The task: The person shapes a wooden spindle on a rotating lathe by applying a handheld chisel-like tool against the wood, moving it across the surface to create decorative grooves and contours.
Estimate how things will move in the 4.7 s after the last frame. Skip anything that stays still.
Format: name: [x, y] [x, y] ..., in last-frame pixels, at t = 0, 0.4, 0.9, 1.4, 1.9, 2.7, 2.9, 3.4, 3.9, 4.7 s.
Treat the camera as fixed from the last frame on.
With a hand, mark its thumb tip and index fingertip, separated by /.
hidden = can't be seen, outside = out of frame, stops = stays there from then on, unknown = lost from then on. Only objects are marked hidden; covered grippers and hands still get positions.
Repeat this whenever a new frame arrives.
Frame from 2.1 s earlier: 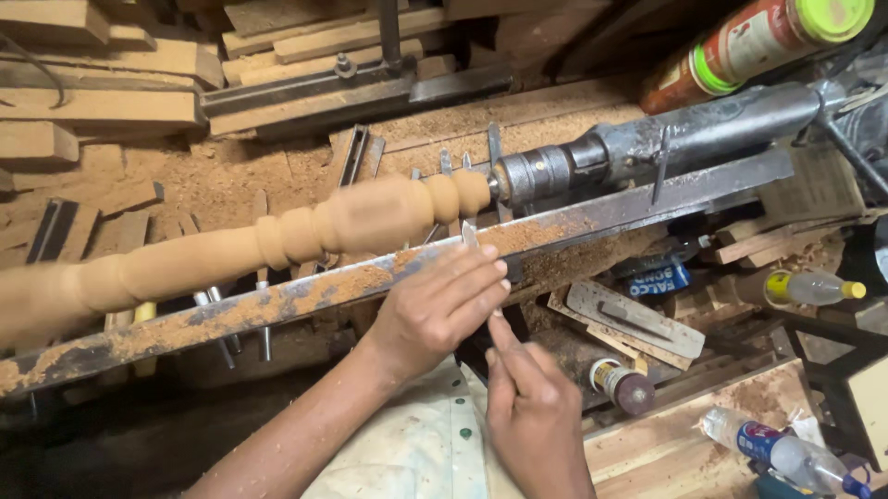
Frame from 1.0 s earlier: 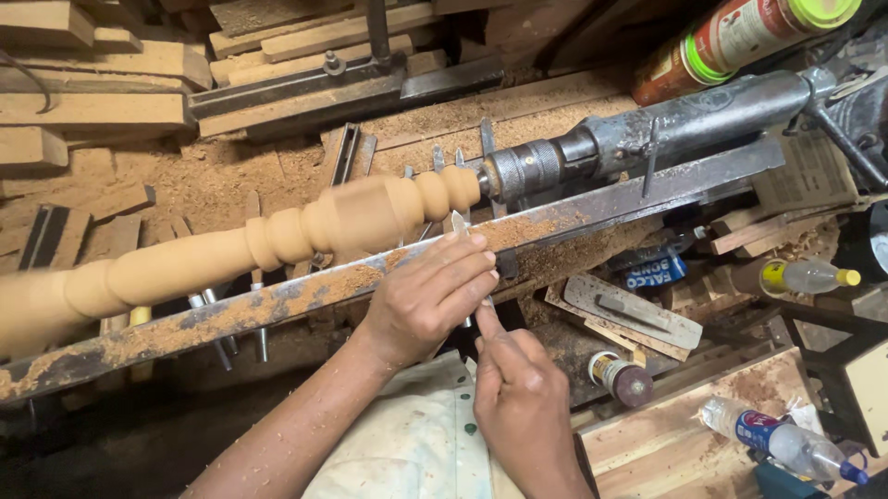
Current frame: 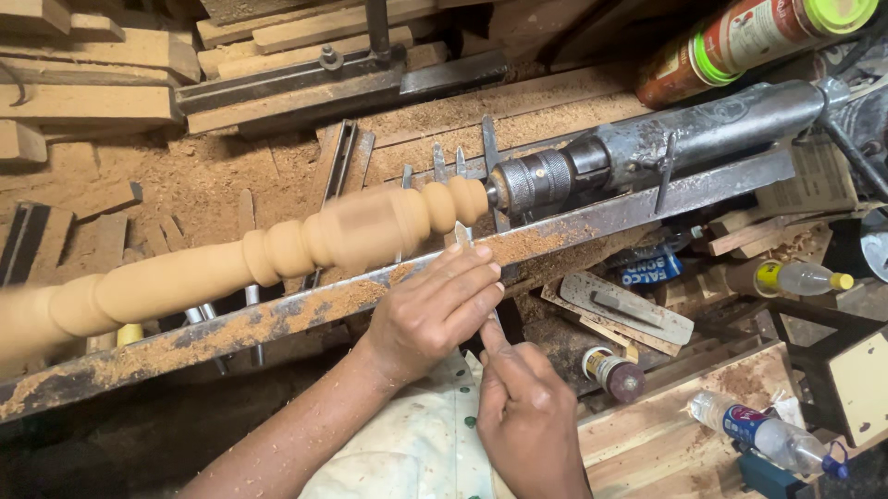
flat steel chisel: [490, 310] [496, 307] [474, 383] [354, 372] [352, 360] [351, 364] [353, 361] [356, 358] [353, 359] [316, 374]
left hand: [485, 301]/[492, 284] [489, 300]/[497, 284] [452, 376]/[456, 357] [332, 371]/[339, 348] [332, 354]/[340, 336] [329, 356]/[340, 337] [335, 351]/[343, 335] [336, 354]/[341, 333] [334, 354]/[339, 335] [296, 367]/[300, 352]
right hand: [493, 363]/[485, 323] [504, 356]/[493, 323] [486, 409]/[490, 351] [364, 412]/[358, 371] [367, 411]/[354, 365] [370, 412]/[355, 366] [371, 412]/[354, 368] [373, 411]/[358, 365] [367, 411]/[352, 365] [333, 423]/[316, 376]

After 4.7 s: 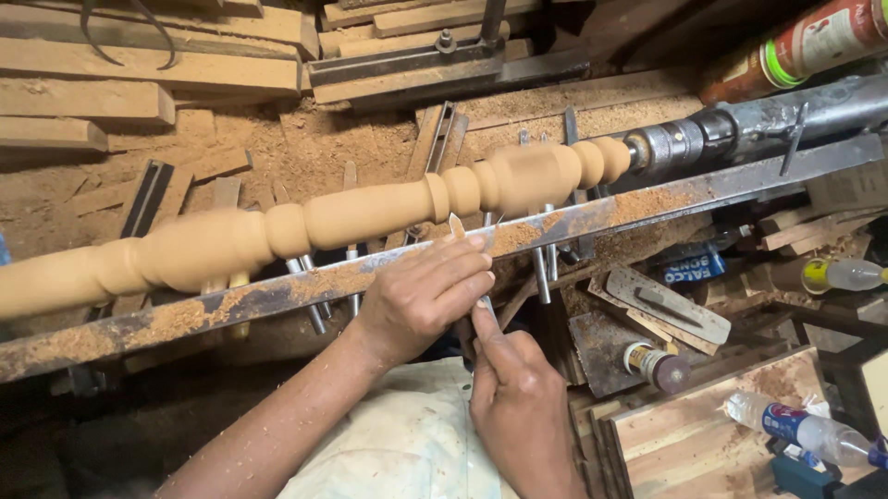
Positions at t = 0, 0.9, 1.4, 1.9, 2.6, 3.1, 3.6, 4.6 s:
flat steel chisel: [483, 301] [479, 296] [477, 324] [494, 357] [514, 306] [547, 251] [540, 255] [530, 279]
left hand: [472, 290]/[482, 274] [475, 299]/[482, 281] [468, 306]/[479, 288] [481, 330]/[496, 311] [474, 337]/[495, 307] [529, 285]/[531, 249] [521, 282]/[525, 250] [511, 296]/[520, 262]
right hand: [485, 351]/[477, 306] [472, 316]/[477, 276] [472, 355]/[485, 305] [512, 381]/[499, 332] [527, 338]/[531, 299] [587, 267]/[552, 245] [574, 273]/[540, 249] [561, 311]/[536, 277]

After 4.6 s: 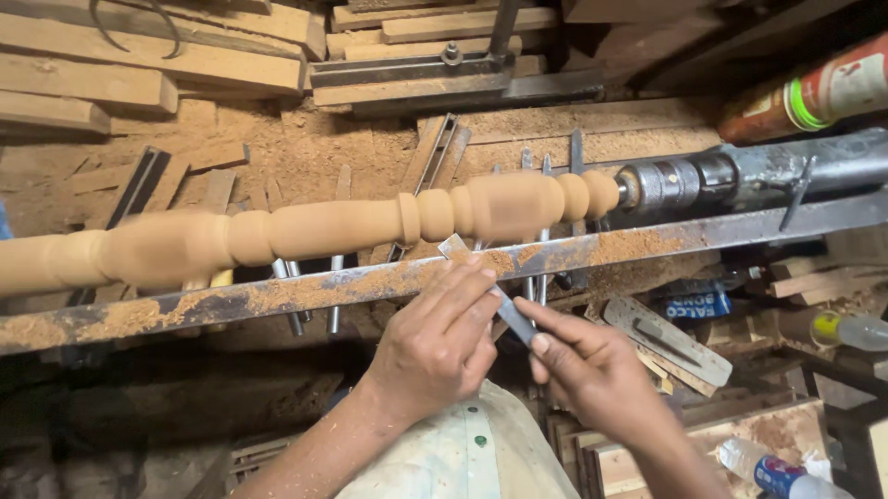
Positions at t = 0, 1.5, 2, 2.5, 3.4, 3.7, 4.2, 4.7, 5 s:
flat steel chisel: [506, 310] [465, 336] [435, 347] [389, 337] [417, 341] [432, 343] [455, 340] [492, 327] [513, 311]
left hand: [481, 328]/[493, 294] [448, 337]/[456, 311] [425, 345]/[436, 317] [411, 338]/[422, 318] [397, 337]/[430, 323] [418, 339]/[446, 319] [438, 339]/[465, 310] [478, 330]/[492, 294] [491, 328]/[500, 290]
right hand: [537, 345]/[517, 306] [473, 380]/[478, 340] [436, 386]/[453, 344] [377, 366]/[373, 349] [409, 383]/[435, 339] [427, 388]/[447, 340] [457, 384]/[467, 335] [511, 370]/[504, 319] [543, 347]/[523, 302]

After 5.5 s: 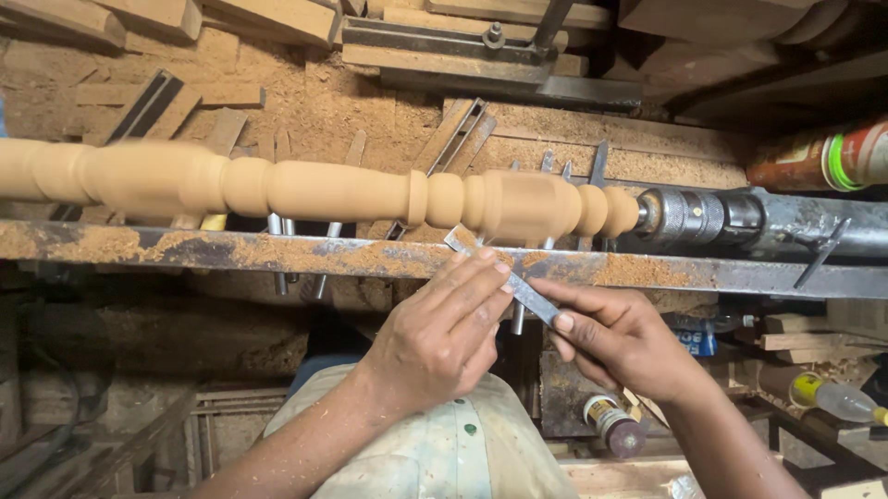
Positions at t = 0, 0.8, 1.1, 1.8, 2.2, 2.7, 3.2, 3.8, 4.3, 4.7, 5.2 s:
flat steel chisel: [523, 291] [458, 331] [435, 336] [396, 329] [474, 318] [491, 295] [456, 323] [422, 331] [423, 333] [464, 324] [492, 298]
left hand: [487, 320]/[503, 285] [433, 325]/[456, 300] [422, 317]/[444, 304] [380, 323]/[406, 310] [422, 331]/[448, 304] [447, 316]/[466, 276] [430, 315]/[449, 285] [403, 317]/[423, 297] [408, 316]/[425, 298] [438, 317]/[455, 291] [465, 310]/[477, 278]
right hand: [560, 322]/[534, 283] [463, 376]/[470, 329] [435, 379]/[453, 332] [380, 368]/[420, 332] [505, 362]/[495, 316] [523, 324]/[496, 283] [475, 362]/[472, 317] [426, 375]/[436, 331] [426, 380]/[438, 333] [485, 364]/[480, 319] [523, 326]/[499, 284]

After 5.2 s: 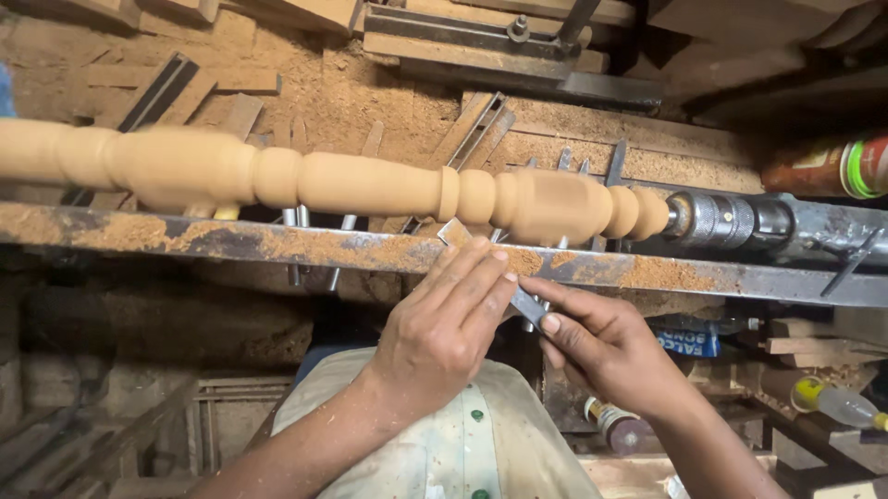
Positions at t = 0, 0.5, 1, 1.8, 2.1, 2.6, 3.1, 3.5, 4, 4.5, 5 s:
flat steel chisel: [516, 295] [397, 338] [343, 322] [362, 298] [338, 312] [305, 322] [270, 321] [232, 311] [211, 297] [244, 319] [279, 329]
left hand: [492, 307]/[505, 275] [370, 338]/[380, 309] [283, 332]/[312, 297] [313, 315]/[331, 272] [294, 323]/[313, 280] [266, 328]/[291, 288] [232, 325]/[263, 292] [211, 329]/[250, 298] [191, 345]/[245, 306] [203, 326]/[251, 306] [252, 317]/[284, 296]
right hand: [545, 324]/[520, 280] [416, 374]/[410, 317] [363, 362]/[380, 306] [394, 332]/[386, 287] [361, 352]/[369, 302] [315, 363]/[338, 311] [265, 362]/[307, 315] [228, 345]/[265, 306] [170, 333]/[173, 325] [222, 355]/[289, 311] [267, 374]/[323, 321]

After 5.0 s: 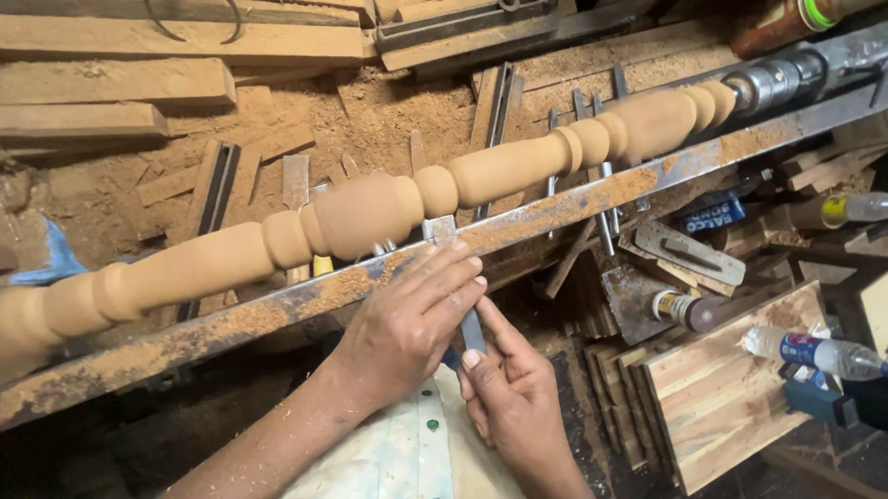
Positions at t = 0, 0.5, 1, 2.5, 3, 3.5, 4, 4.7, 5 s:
flat steel chisel: [468, 315] [495, 298] [522, 271] [403, 288] [389, 315] [365, 339] [341, 356] [296, 368] [287, 363]
left hand: [454, 309]/[478, 278] [478, 295]/[495, 262] [507, 279]/[510, 237] [370, 321]/[366, 285] [358, 324]/[359, 287] [336, 342]/[341, 313] [314, 348]/[324, 327] [286, 368]/[303, 339] [282, 372]/[300, 343]
right hand: [470, 357]/[478, 302] [508, 341]/[495, 287] [551, 308]/[520, 258] [452, 298]/[415, 270] [429, 342]/[405, 299] [395, 379]/[385, 323] [362, 400]/[366, 339] [289, 415]/[332, 350] [263, 412]/[318, 357]

